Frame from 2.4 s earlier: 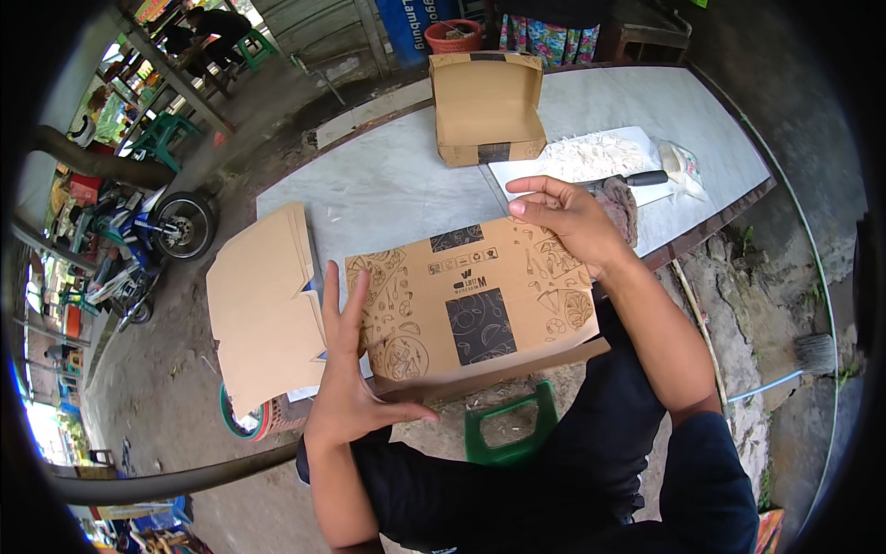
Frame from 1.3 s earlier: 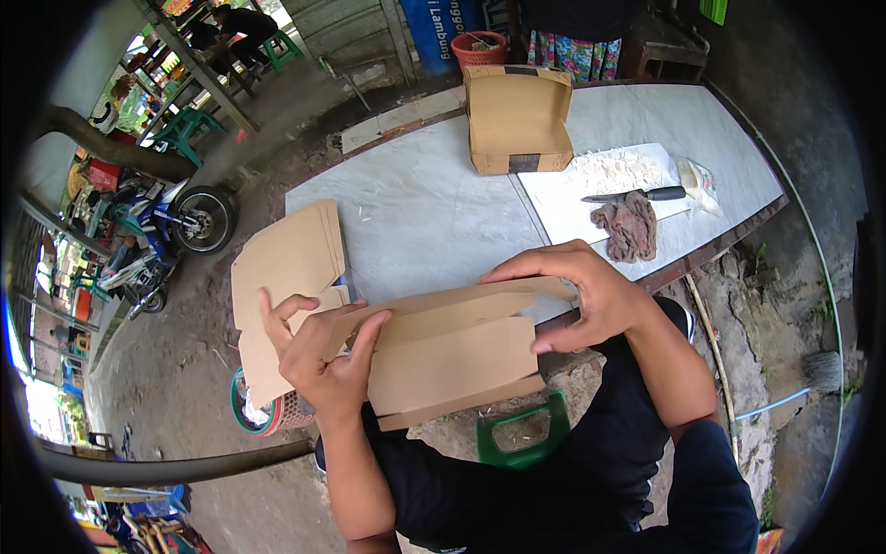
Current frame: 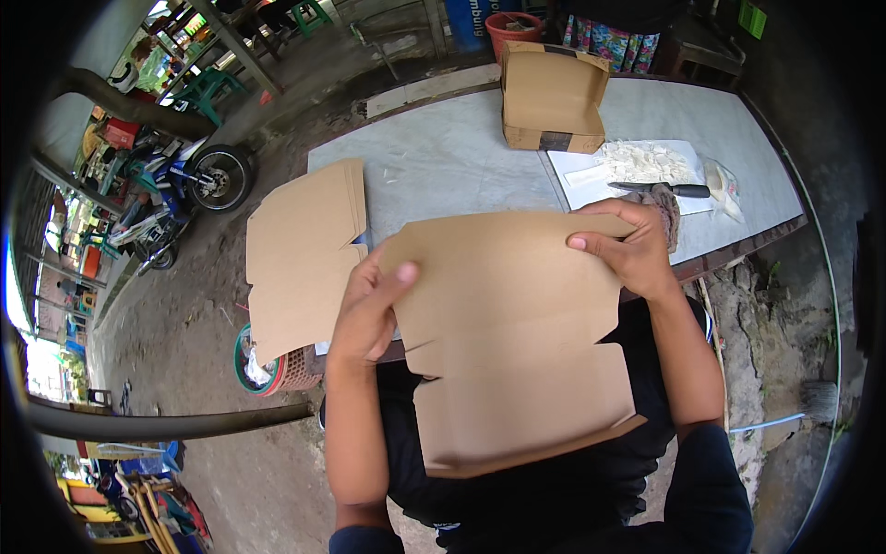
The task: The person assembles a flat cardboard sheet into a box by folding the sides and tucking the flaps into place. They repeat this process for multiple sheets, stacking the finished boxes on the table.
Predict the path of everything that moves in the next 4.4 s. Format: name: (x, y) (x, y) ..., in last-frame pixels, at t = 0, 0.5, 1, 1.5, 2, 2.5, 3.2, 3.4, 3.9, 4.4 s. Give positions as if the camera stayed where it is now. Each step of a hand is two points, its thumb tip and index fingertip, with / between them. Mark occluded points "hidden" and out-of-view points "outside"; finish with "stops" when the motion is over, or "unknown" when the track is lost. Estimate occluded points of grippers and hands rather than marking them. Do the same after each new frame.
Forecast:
printed brown cardboard box blank: (509, 332) (518, 358) (530, 371) (531, 363) (535, 358) (526, 350) (539, 335) (537, 327) (423, 207) (467, 224)
left hand: (410, 255)/(427, 237) (470, 312)/(483, 316) (496, 341)/(492, 335) (520, 330)/(514, 326) (511, 319)/(502, 320) (474, 322)/(471, 312) (469, 327)/(459, 292) (489, 313)/(490, 253) (339, 286)/(348, 260) (458, 313)/(464, 286)
right hand: (572, 243)/(568, 218) (558, 296)/(551, 290) (567, 313)/(557, 296) (545, 307)/(541, 296) (520, 321)/(531, 311) (539, 294)/(546, 287) (567, 288)/(573, 281) (549, 282)/(550, 262) (566, 238)/(582, 173) (548, 217)/(572, 167)

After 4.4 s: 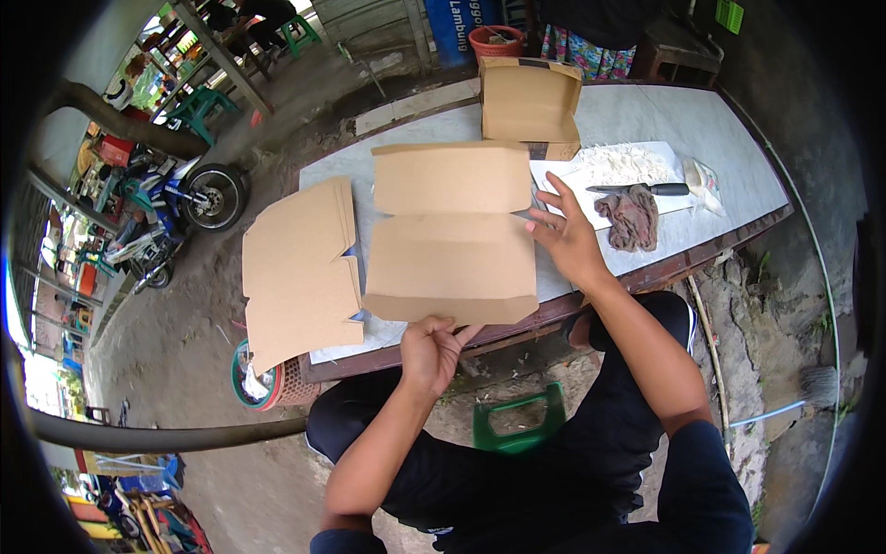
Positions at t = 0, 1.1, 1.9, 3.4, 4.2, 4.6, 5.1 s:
printed brown cardboard box blank: (451, 233) (456, 236) (458, 236) (462, 219) (456, 215) stops
left hand: (446, 318)/(451, 292) (413, 312)/(420, 308) (434, 311)/(429, 299) (470, 292)/(458, 290) (471, 285)/(455, 289) (473, 279)/(452, 291) (471, 274)/(448, 290)
right hand: (529, 223)/(551, 174) (477, 307)/(470, 297) (458, 298)/(456, 286) (482, 290)/(477, 283) (486, 284)/(483, 278) (489, 277)/(488, 271) (486, 273)/(487, 266)

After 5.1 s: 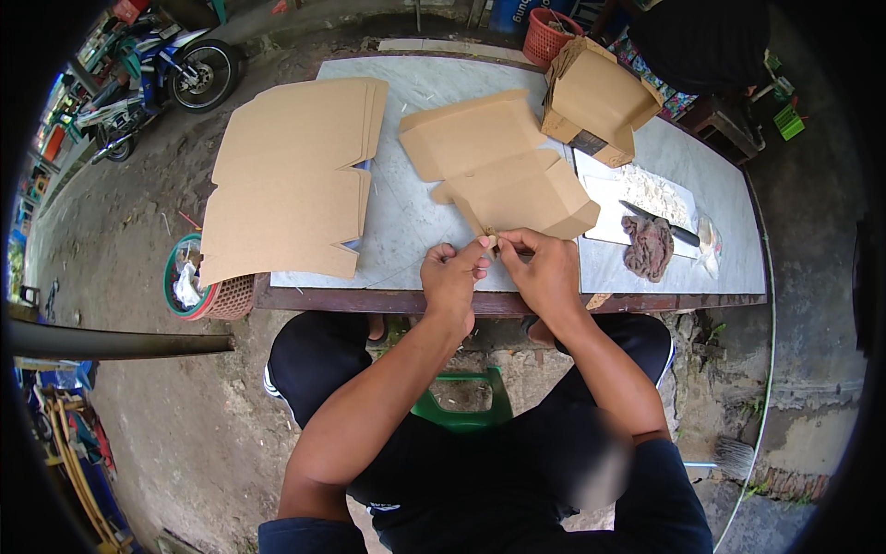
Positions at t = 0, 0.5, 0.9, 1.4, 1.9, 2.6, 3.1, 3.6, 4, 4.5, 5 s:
printed brown cardboard box blank: (496, 166) (494, 166) (492, 167) (501, 170) (490, 174) (506, 176) (488, 173) (491, 157) (551, 213) (559, 218) (577, 208)
left hand: (488, 237)/(452, 246) (482, 236)/(454, 243) (490, 236)/(464, 240) (497, 244)/(487, 238) (452, 229)/(466, 218) (483, 243)/(493, 239) (460, 235)/(448, 226) (450, 228)/(445, 210) (474, 236)/(472, 228) (496, 226)/(490, 209) (513, 230)/(501, 215)
right hand: (505, 242)/(505, 236) (500, 250)/(500, 236) (504, 255)/(495, 234) (503, 265)/(503, 244) (539, 237)/(540, 227) (522, 250)/(518, 240) (496, 252)/(499, 245) (497, 226)/(500, 218) (481, 241)/(484, 217) (504, 223)/(500, 204) (524, 237)/(527, 199)

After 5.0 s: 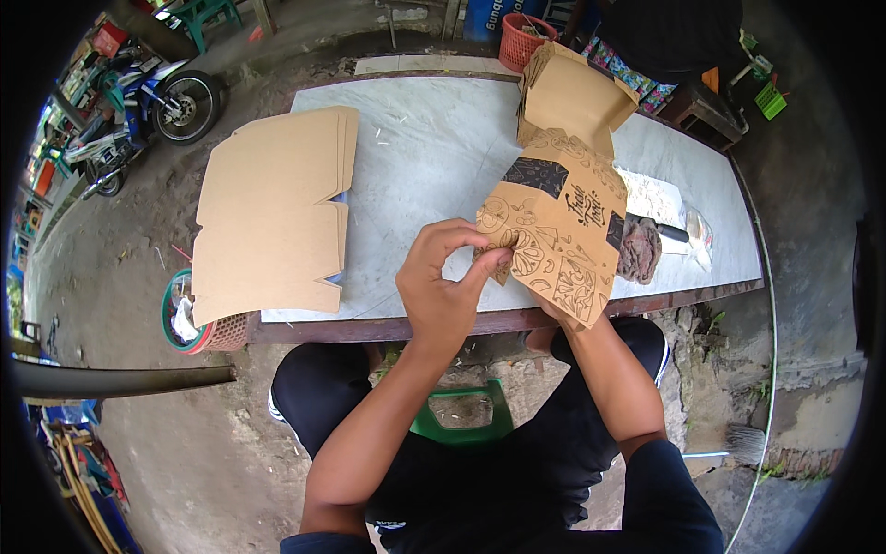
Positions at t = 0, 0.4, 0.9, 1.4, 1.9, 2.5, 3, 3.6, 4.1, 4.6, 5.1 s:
printed brown cardboard box blank: (556, 222) (549, 222) (559, 226) (555, 219) (558, 234) (566, 233) (571, 261) (559, 249) (561, 253) (558, 249) (562, 246)
left hand: (493, 251)/(479, 237) (486, 250)/(461, 228) (488, 248)/(447, 245) (496, 249)/(459, 243) (506, 254)/(507, 238) (514, 266)/(510, 245) (523, 271)/(507, 240) (518, 274)/(498, 245) (527, 277)/(502, 250) (524, 275)/(501, 249) (519, 271)/(502, 251)
right hand: (506, 256)/(507, 216) (542, 249)/(525, 211) (547, 245)/(541, 214) (524, 257)/(529, 213) (529, 260)/(531, 225) (535, 263)/(537, 233) (574, 257)/(546, 227) (541, 252)/(524, 233) (537, 250)/(522, 240) (536, 248)/(527, 238) (544, 252)/(535, 240)

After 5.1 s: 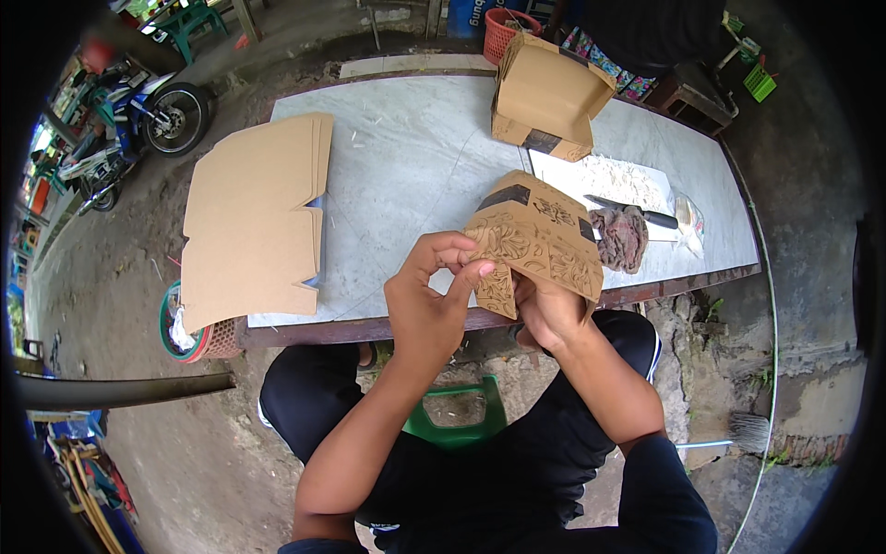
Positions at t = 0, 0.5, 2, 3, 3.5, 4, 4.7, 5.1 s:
printed brown cardboard box blank: (534, 238) (539, 240) (503, 206) (471, 210) (447, 209) (431, 216) (426, 195) (418, 208)
left hand: (489, 266)/(471, 247) (473, 259)/(469, 241) (453, 253)/(453, 256) (438, 244)/(422, 218) (376, 238)/(388, 229) (380, 246)/(387, 227) (415, 246)/(396, 224) (435, 266)/(439, 254)
right hand: (518, 245)/(508, 233) (508, 253)/(508, 227) (474, 253)/(474, 234) (482, 253)/(469, 207) (534, 214)/(534, 184) (519, 241)/(509, 194) (473, 227)/(506, 185) (454, 233)/(484, 191)

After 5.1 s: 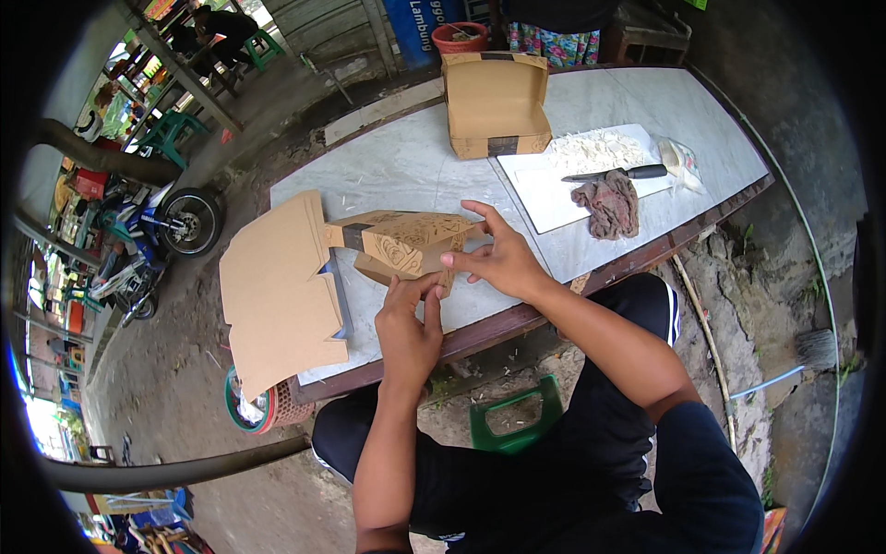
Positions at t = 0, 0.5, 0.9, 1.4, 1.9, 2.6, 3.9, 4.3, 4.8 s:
printed brown cardboard box blank: (408, 247) (416, 252) (415, 233) (407, 248) (383, 265) (387, 272) (396, 293) (395, 290) (387, 291)
left hand: (437, 291)/(437, 281) (445, 299)/(441, 277) (433, 300)/(435, 287) (445, 292)/(433, 273) (434, 268)/(420, 247) (446, 266)/(428, 257) (456, 254)/(440, 257) (456, 253)/(426, 250) (443, 256)/(407, 253)
right hand: (445, 258)/(465, 211) (467, 232)/(459, 229) (461, 224)/(468, 232) (454, 242)/(470, 226) (451, 291)/(448, 257) (455, 268)/(460, 257) (463, 253)/(462, 239) (467, 265)/(460, 237) (459, 270)/(448, 243)

